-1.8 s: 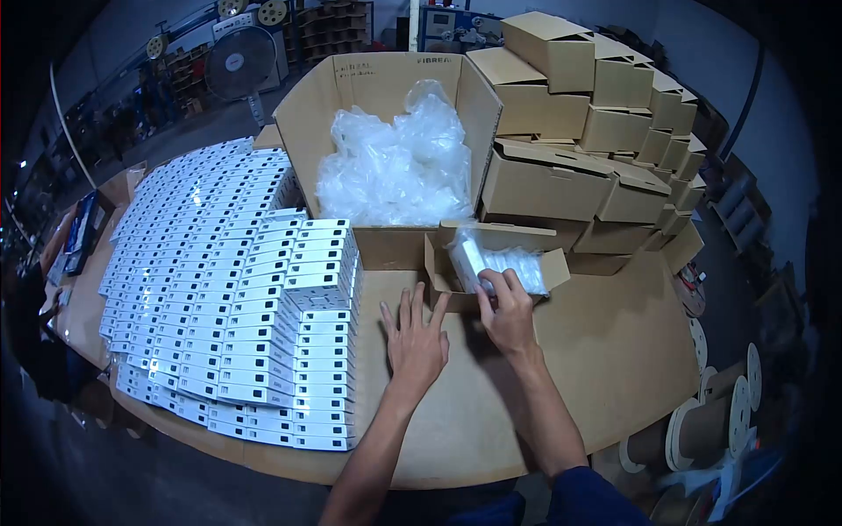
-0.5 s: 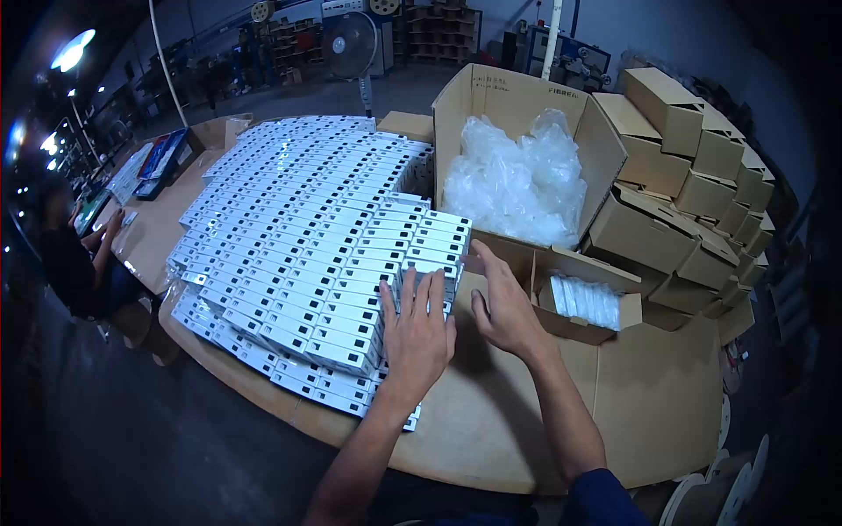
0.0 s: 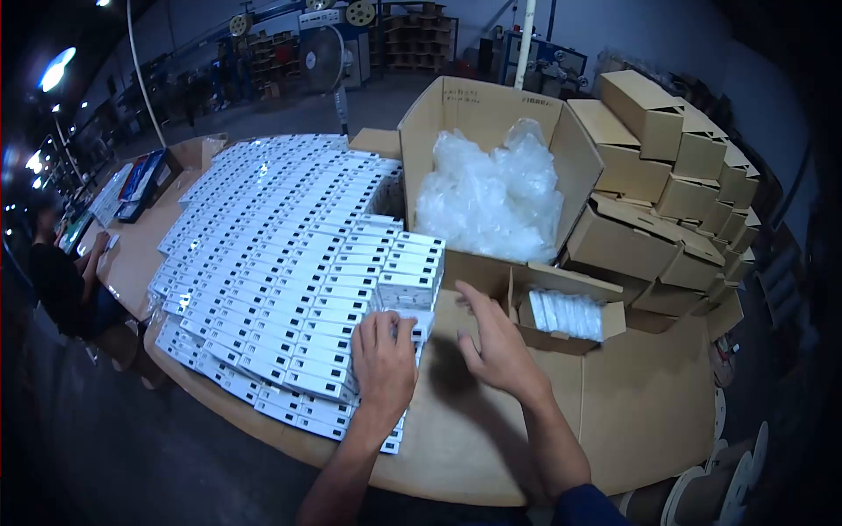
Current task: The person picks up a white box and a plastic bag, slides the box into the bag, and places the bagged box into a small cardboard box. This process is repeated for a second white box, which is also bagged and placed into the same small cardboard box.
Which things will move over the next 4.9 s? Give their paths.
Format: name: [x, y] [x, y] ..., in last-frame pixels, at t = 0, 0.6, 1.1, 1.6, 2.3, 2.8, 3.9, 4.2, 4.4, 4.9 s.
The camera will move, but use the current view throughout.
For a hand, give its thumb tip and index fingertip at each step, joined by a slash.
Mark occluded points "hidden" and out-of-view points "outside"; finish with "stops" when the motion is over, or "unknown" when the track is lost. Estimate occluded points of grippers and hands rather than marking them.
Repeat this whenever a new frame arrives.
white box with logo: [408, 325] [541, 226] [568, 96] [574, 81] [553, 300] [511, 424] [481, 402] [502, 389] [525, 391] [517, 407]
clear plastic bag: hidden hidden hidden [530, 134] [520, 345] [479, 422] [462, 444] [455, 439] [464, 440] [466, 446]
left hand: [407, 344]/[410, 321] [516, 238]/[517, 214] [544, 207]/[556, 195] [522, 108]/[514, 112] [524, 355]/[507, 320] [468, 430]/[469, 412] [470, 458]/[465, 442] [462, 444]/[455, 430] [466, 452]/[461, 440] [469, 448]/[464, 438]
right hand: [465, 334]/[466, 283] [535, 254]/[523, 255] [573, 120]/[554, 102] [559, 105]/[563, 78] [551, 323]/[534, 327] [488, 455]/[490, 443] [478, 437]/[487, 419] [503, 426]/[490, 416] [537, 417]/[519, 409] [545, 428]/[523, 422]

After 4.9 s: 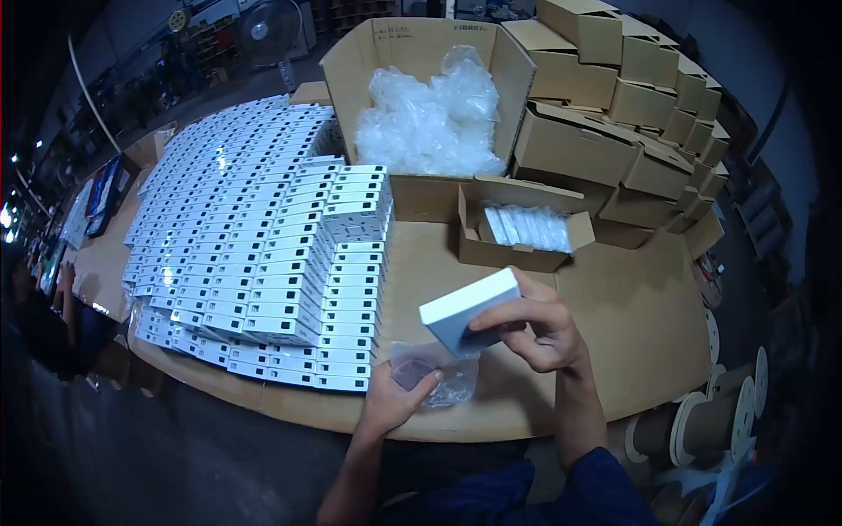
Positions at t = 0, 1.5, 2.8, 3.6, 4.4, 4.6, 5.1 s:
white box with logo: [471, 312] [463, 299] [499, 296] [443, 324] [441, 332] [445, 358] [451, 346]
clear plastic bag: [437, 373] [428, 367] [440, 363] [441, 363] [440, 363] [444, 351] [451, 344]
left hand: [440, 375]/[434, 366] [435, 374]/[421, 349] [438, 386]/[429, 370] [446, 381]/[429, 344] [399, 344]/[417, 324] [407, 346]/[420, 319] [430, 349]/[425, 314]
right hand: [510, 335]/[478, 327] [485, 313]/[513, 282] [517, 314]/[525, 279] [480, 323]/[455, 314] [478, 339]/[477, 332] [483, 337]/[478, 331] [458, 359]/[461, 330]

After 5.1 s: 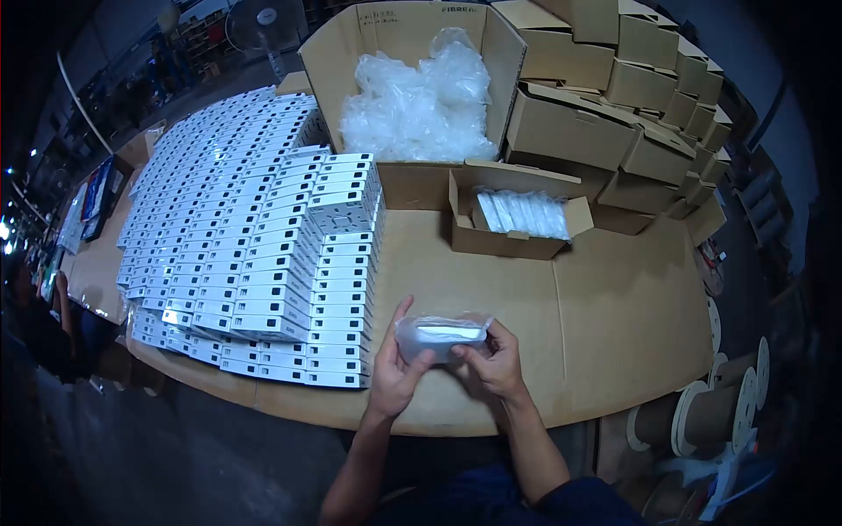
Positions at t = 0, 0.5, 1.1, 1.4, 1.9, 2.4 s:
white box with logo: [442, 341] [440, 340] [445, 341] [449, 340] [452, 340] [498, 230]
clear plastic bag: [442, 338] [436, 338] [438, 340] [443, 337] [448, 340] [496, 227]
left hand: [419, 344]/[414, 307] [406, 335]/[420, 330] [412, 336]/[411, 322] [435, 346]/[440, 327] [436, 346]/[436, 329] [448, 284]/[435, 234]
right hand: [449, 353]/[453, 323] [504, 315]/[498, 311] [457, 352]/[455, 330] [464, 348]/[461, 327] [470, 342]/[469, 316] [521, 247]/[530, 242]

